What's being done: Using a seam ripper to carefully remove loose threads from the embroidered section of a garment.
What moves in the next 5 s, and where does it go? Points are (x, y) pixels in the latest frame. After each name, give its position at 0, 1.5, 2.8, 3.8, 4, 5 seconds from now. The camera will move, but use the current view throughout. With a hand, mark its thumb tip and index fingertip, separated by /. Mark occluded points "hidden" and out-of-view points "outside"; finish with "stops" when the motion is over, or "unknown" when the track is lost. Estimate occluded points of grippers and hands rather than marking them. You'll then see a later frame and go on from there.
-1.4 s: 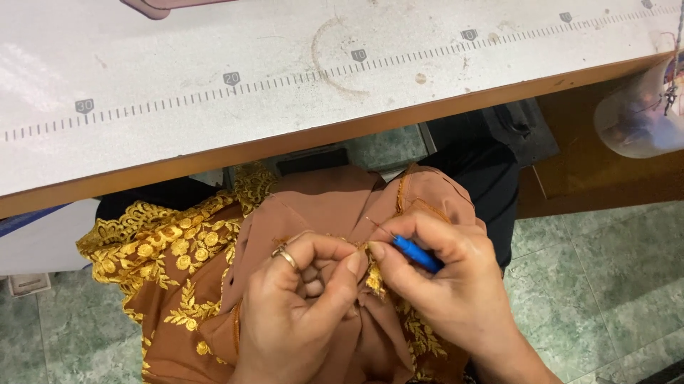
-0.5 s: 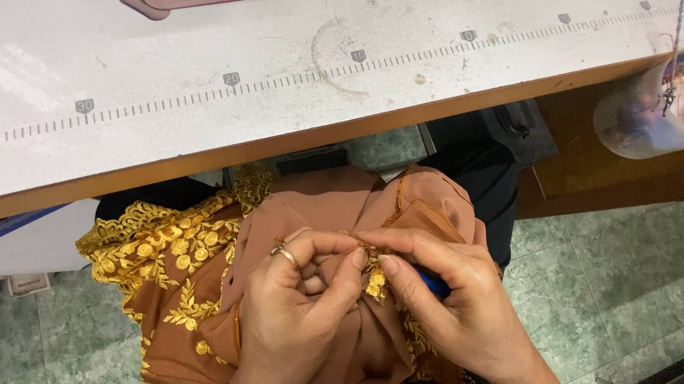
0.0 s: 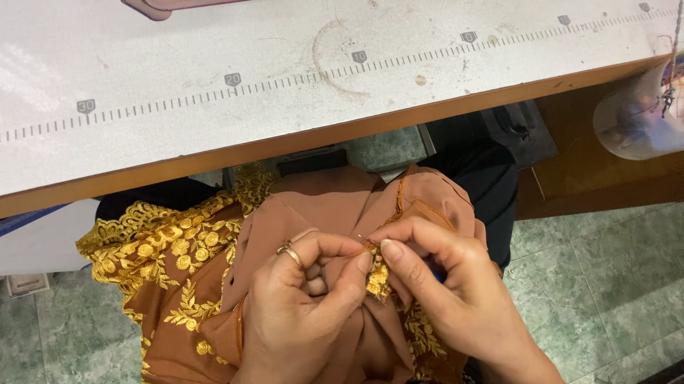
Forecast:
blue seam ripper: (432, 267) (445, 298) (419, 288) (460, 232) (420, 254) (423, 255)
left hand: (366, 259)/(364, 263) (356, 234)/(351, 243) (351, 241)/(355, 246) (348, 247)/(353, 251) (351, 251)/(357, 257) (358, 248)/(357, 257)
right hand: (384, 247)/(366, 259) (394, 264)/(368, 237) (379, 259)/(363, 235) (419, 226)/(412, 216) (374, 254)/(369, 238) (390, 243)/(386, 225)

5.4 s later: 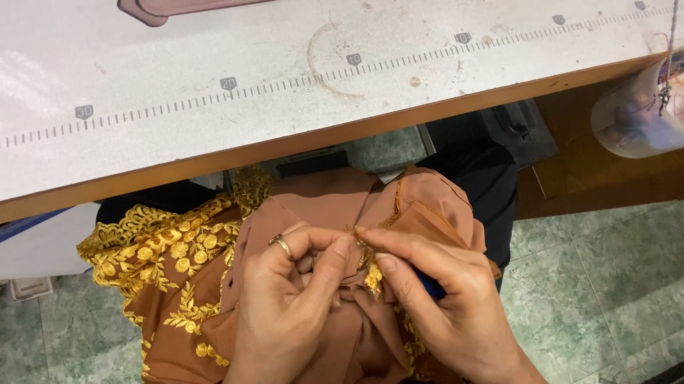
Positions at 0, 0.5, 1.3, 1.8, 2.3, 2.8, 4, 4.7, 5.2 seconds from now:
blue seam ripper: (427, 283) (427, 283) (427, 282) (427, 282) (409, 272) (418, 254) (466, 229) (468, 234) (484, 226)
brown garment with gold embroidery: (294, 275) (295, 274) (293, 273) (293, 273) (294, 273) (296, 274) (315, 278) (330, 279) (340, 269)
left hand: (345, 243)/(358, 254) (348, 245)/(358, 256) (354, 253)/(361, 256) (356, 255)/(360, 263) (366, 272)/(370, 284) (358, 259)/(362, 266) (380, 245)/(363, 197) (422, 226)/(417, 226) (390, 144)/(389, 155)
right hand: (384, 260)/(366, 231) (382, 259)/(364, 234) (383, 259)/(364, 238) (382, 262)/(366, 241) (372, 241)/(386, 276) (373, 257)/(367, 247) (425, 225)/(427, 237) (420, 242)/(422, 221) (438, 231)/(447, 226)

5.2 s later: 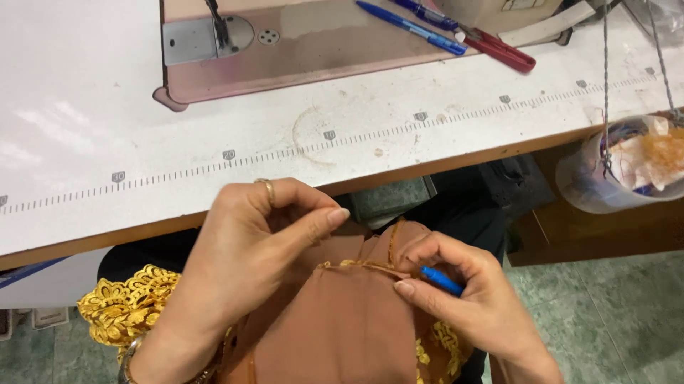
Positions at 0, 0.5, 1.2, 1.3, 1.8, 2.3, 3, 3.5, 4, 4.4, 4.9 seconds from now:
blue seam ripper: (438, 279) (380, 237) (411, 216) (402, 241) (439, 243) (395, 273) (380, 306) (383, 304) (394, 293) (389, 289) (491, 164)
brown garment with gold embroidery: (305, 315) (304, 300) (272, 338) (273, 344) (271, 360) (260, 373) (247, 383) (249, 376) (254, 368) (249, 373) (264, 346)
left hand: (343, 214)/(345, 221) (350, 200)/(353, 209) (340, 309)/(343, 291) (344, 318)/(344, 299) (351, 336)/(334, 282) (336, 336)/(315, 291) (310, 341)/(293, 329) (317, 346)/(316, 335) (327, 338)/(327, 336) (319, 344)/(322, 339) (302, 331)/(300, 338)
right hand: (398, 282)/(407, 278) (339, 247)/(343, 251) (366, 218)/(372, 228) (360, 250)/(350, 246) (385, 255)/(391, 260) (342, 291)/(354, 301) (336, 310)/(345, 325) (343, 305)/(351, 319) (352, 296)/(361, 308) (358, 296)/(360, 307) (452, 166)/(463, 184)

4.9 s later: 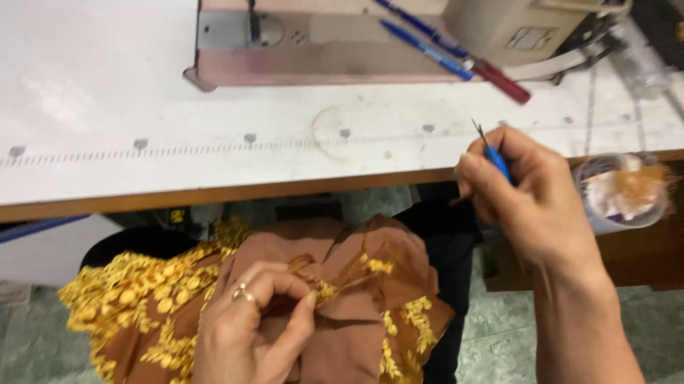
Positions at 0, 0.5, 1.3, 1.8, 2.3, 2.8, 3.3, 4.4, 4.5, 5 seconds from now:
blue seam ripper: (495, 159) (499, 100) (491, 112) (548, 104) (546, 130) (511, 121) (419, 224) (364, 288) (365, 291) (373, 300)
brown garment with gold embroidery: (273, 304) (305, 275) (324, 270) (324, 270) (324, 270) (324, 270) (288, 304) (254, 332) stops
small tuft of orange thread: (457, 201) (472, 120) (453, 132) (468, 130) (451, 132) (440, 143) stops
left hand: (307, 296)/(304, 303) (341, 290)/(339, 293) (423, 169)/(433, 148) (444, 158)/(459, 125) (422, 157)/(446, 135) (356, 149)/(363, 139) (289, 272)/(298, 243) (262, 289)/(275, 286) (290, 306)/(297, 268) (302, 300)/(314, 304)
right hand: (461, 159)/(469, 175) (468, 117)/(464, 86) (452, 126)/(451, 107) (509, 120)/(499, 82) (537, 123)/(507, 142) (504, 116)/(471, 138) (383, 224)/(376, 231) (321, 305)/(328, 317) (322, 308)/(327, 321) (360, 282)/(317, 271)

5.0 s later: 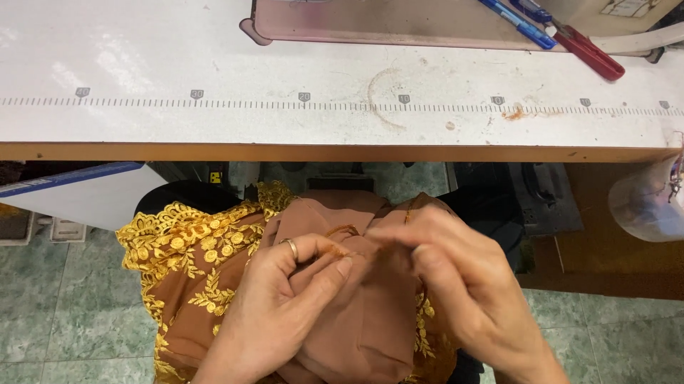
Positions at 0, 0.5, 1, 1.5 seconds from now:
blue seam ripper: (427, 271) (437, 281) (430, 276) (411, 277)
right hand: (424, 248)/(373, 234) (387, 270)/(366, 250) (381, 267)/(365, 257) (371, 272)/(375, 264)

